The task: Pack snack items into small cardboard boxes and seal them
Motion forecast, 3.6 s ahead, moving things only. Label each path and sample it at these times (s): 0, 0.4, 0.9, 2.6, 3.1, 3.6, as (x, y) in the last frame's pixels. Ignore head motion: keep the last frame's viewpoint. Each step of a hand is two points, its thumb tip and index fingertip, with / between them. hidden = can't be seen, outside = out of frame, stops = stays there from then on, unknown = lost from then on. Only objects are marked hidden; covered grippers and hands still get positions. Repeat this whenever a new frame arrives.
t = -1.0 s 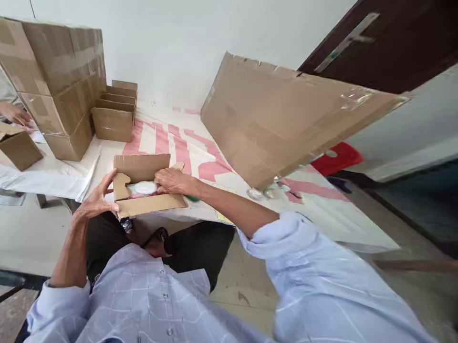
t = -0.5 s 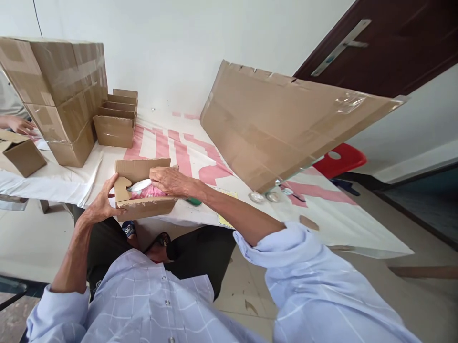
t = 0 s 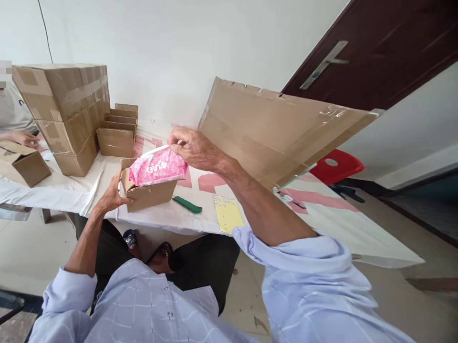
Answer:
small open cardboard box: (149, 190) (150, 196) (150, 185) (150, 185) (150, 185) (155, 179)
pink snack packet: (157, 167) (157, 169) (150, 145) (156, 104) (127, 130) (120, 146)
left hand: (132, 200)/(122, 167) (143, 192)/(136, 155) (121, 134)/(128, 132) unknown
right hand: (173, 148)/(176, 150) (165, 146)/(176, 152) (175, 143)/(176, 124) (177, 98)/(172, 95) (164, 163)/(169, 150) (176, 184)/(179, 180)

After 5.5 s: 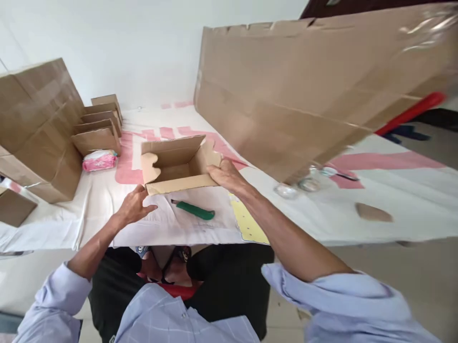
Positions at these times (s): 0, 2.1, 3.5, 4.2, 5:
small open cardboard box: (180, 165) hidden (99, 156) stops
right hand: (200, 168)/(202, 172) (195, 218)/(193, 210) (191, 203)/(190, 196) (237, 198)/(234, 190) (235, 198)/(235, 192)

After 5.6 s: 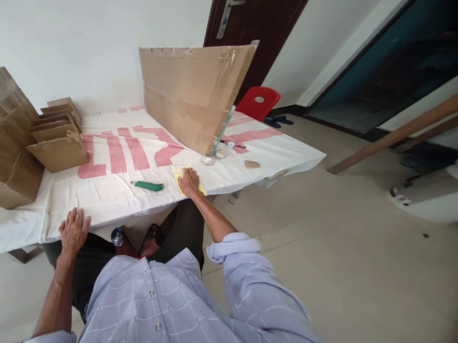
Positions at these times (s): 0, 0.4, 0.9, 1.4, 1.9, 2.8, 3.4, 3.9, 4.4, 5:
small taped cardboard box: outside outside outside outside outside outside (28, 226) (44, 223) (91, 212) (105, 211)
crumpled piece of clear tape: hidden hidden hidden hidden hidden hidden (14, 225) outside (55, 218) (70, 219)
left hand: (85, 219)/(83, 211) (87, 221)/(85, 213) (90, 225)/(89, 217) (79, 237)/(79, 230) unknown
right hand: (180, 178)/(180, 172) (149, 191)/(149, 186) (162, 190)/(161, 187) stops

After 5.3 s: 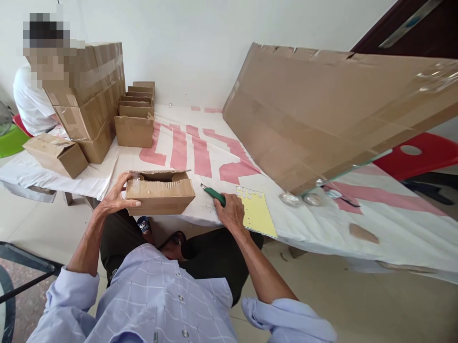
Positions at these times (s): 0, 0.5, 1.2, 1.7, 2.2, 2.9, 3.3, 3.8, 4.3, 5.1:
small taped cardboard box: (159, 192) (159, 193) (157, 193) (159, 192) (160, 191) (161, 193) (163, 193) (167, 193) (153, 183) (139, 175)
crumpled piece of clear tape: (134, 187) (135, 189) (137, 189) (138, 187) (139, 187) (139, 191) (142, 194) (145, 205) (183, 196) (293, 179)
left hand: (142, 204)/(139, 178) (143, 204)/(139, 182) (145, 206)/(141, 175) (146, 206)/(142, 174) (146, 206)/(141, 175) (135, 185)/(144, 184) (135, 184)/(143, 186) (138, 183)/(146, 185) (130, 170)/(134, 175) (126, 168)/(131, 161)
right hand: (217, 199)/(218, 195) (217, 200)/(220, 195) (153, 182)/(152, 180) (139, 182)/(138, 184) (142, 177)/(142, 182) (141, 191)/(138, 197) (146, 199)/(139, 203) (149, 213)/(140, 216) (195, 183)/(191, 188) (307, 169)/(307, 176)

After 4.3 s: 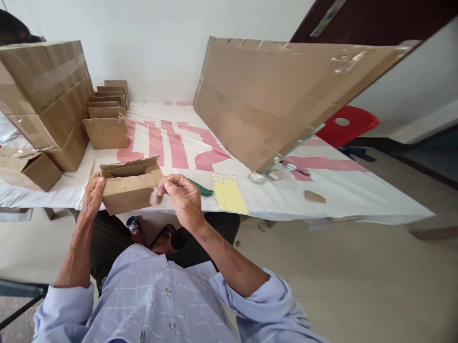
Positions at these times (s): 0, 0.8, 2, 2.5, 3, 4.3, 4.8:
small taped cardboard box: (132, 186) (118, 180) hidden hidden (125, 178) stops
crumpled piece of clear tape: (155, 196) (255, 162) (265, 164) (268, 163) (238, 171) (166, 212) (166, 204)
left hand: (104, 177)/(111, 181) (101, 175)/(106, 167) unknown
right hand: (164, 182)/(163, 187) (263, 153)/(265, 159) (270, 160)/(275, 161) (261, 166)/(269, 164) (245, 164)/(253, 167) (168, 197)/(171, 202) (175, 192)/(175, 196)

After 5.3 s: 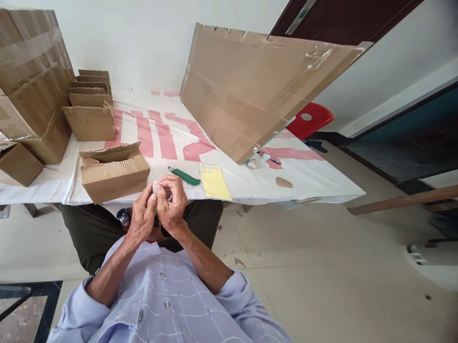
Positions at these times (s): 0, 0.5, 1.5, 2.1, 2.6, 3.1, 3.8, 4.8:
small taped cardboard box: (114, 172) (114, 172) (114, 172) (114, 172) (114, 172) (114, 172) (114, 172) (126, 175)
crumpled piece of clear tape: (157, 189) (156, 192) (157, 189) (160, 190) (170, 188) (173, 188) (242, 158) (226, 169)
left hand: (157, 192)/(160, 183) (160, 192)/(159, 190) (156, 192)/(154, 188) (152, 189)/(150, 185) (161, 192)/(155, 177) (165, 194)/(159, 184) (95, 177)/(86, 169) (112, 197)/(106, 161)
right hand: (159, 185)/(157, 190) (164, 185)/(163, 191) (162, 184)/(165, 185) (149, 191)/(137, 183) (158, 184)/(157, 196) (155, 195)/(160, 192) (240, 153)/(239, 159) (159, 168)/(154, 169)

